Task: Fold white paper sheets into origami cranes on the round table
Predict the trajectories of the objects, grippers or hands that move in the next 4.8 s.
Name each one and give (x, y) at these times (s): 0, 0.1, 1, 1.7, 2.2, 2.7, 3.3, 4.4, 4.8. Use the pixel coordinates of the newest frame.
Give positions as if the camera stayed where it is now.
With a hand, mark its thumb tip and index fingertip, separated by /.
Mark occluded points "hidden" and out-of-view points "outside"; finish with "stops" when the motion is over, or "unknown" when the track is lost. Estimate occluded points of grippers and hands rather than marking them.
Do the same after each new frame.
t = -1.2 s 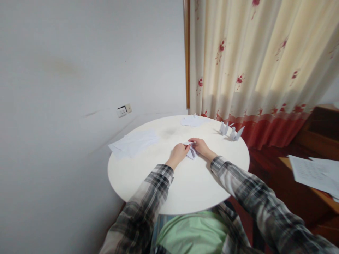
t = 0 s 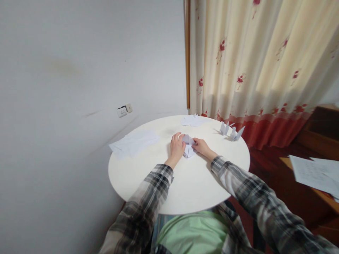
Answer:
left hand: (183, 143)/(185, 136) (183, 143)/(185, 135) (184, 145)/(189, 143) (181, 144)/(179, 139) (184, 144)/(184, 141) (184, 147)/(185, 142) (185, 147)/(186, 144) stops

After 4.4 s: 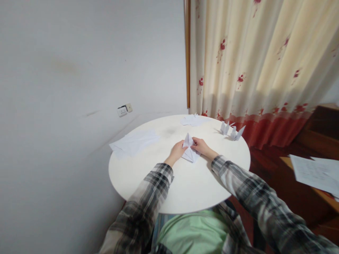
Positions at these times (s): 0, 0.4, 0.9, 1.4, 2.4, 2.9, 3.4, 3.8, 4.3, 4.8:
left hand: (187, 147)/(187, 145) (187, 147)/(188, 146) (186, 145)/(187, 147) (185, 145)/(186, 145) (185, 143)/(186, 145) (186, 144)/(186, 144) (182, 146)/(183, 144) (180, 146)/(182, 144) stops

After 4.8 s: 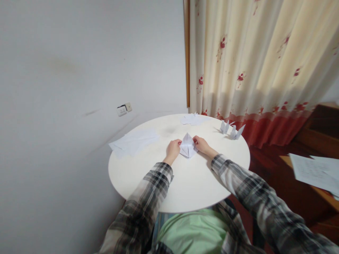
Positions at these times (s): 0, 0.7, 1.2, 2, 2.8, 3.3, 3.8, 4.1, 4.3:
partly folded white origami paper: (188, 146) (187, 146) (191, 143) (186, 139) stops
left hand: (179, 144)/(183, 143) (181, 146)/(181, 143) (188, 146)/(191, 145) (189, 147)/(191, 145) (190, 153)/(192, 145) (190, 150)/(192, 145) (189, 148)/(189, 144) stops

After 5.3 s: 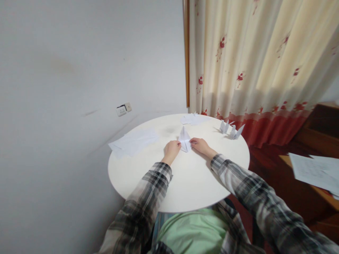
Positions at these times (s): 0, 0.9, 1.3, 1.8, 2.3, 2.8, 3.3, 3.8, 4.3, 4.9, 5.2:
left hand: (180, 144)/(181, 144) (185, 147)/(182, 143) (186, 147)/(184, 144) (186, 147)/(187, 145) (186, 146)/(188, 146) (184, 146)/(188, 145) (185, 146)/(188, 147) (184, 147)/(187, 150) (185, 147)/(188, 147) (187, 146)/(189, 146) (190, 146)/(191, 149)
right hand: (192, 144)/(190, 142) (189, 147)/(190, 142) (188, 147)/(189, 142) (188, 147)/(188, 143) (190, 146)/(187, 145) (189, 144)/(186, 145) (188, 145)/(185, 147) (188, 145)/(185, 148) (189, 144)/(187, 146) (192, 143)/(189, 142) (191, 142)/(193, 134)

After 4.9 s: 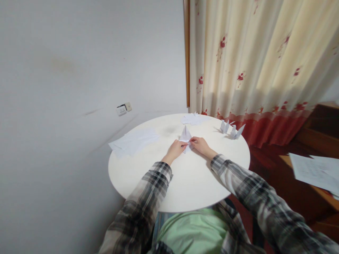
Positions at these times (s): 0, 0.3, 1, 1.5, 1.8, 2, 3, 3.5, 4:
partly folded white origami paper: (186, 139) (190, 144) (191, 148) (191, 149) (191, 149) (191, 149) (191, 149) (191, 149) (190, 151)
left hand: (187, 146)/(189, 145) (190, 145)/(191, 149) (190, 146)/(191, 151) (190, 146)/(192, 151) (191, 145)/(192, 151) (191, 145)/(192, 151) (191, 145)/(192, 151) (191, 145)/(192, 151) (188, 140)/(186, 137)
right hand: (192, 142)/(189, 142) (192, 142)/(194, 133) (191, 141)/(193, 142) (189, 139)/(193, 142) (191, 139)/(193, 141) (192, 139)/(193, 142) (190, 137)/(193, 141) (193, 137)/(190, 137) (191, 137)/(189, 139)

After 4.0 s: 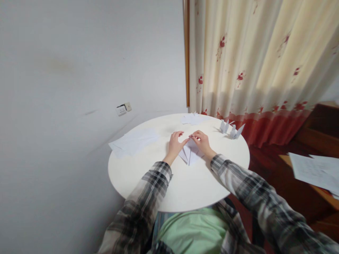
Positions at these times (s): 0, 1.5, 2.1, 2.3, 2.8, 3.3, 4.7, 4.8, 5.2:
partly folded white origami paper: (190, 151) (189, 159) (188, 159) (188, 159) (188, 159) (188, 159) (189, 150) stops
left hand: (188, 140)/(186, 137) (192, 144)/(191, 146) (193, 145)/(190, 147) (193, 146)/(191, 148) (193, 146)/(191, 148) (191, 147)/(190, 141) (194, 150)/(194, 146) (192, 148)/(194, 146) (192, 149)/(194, 147)

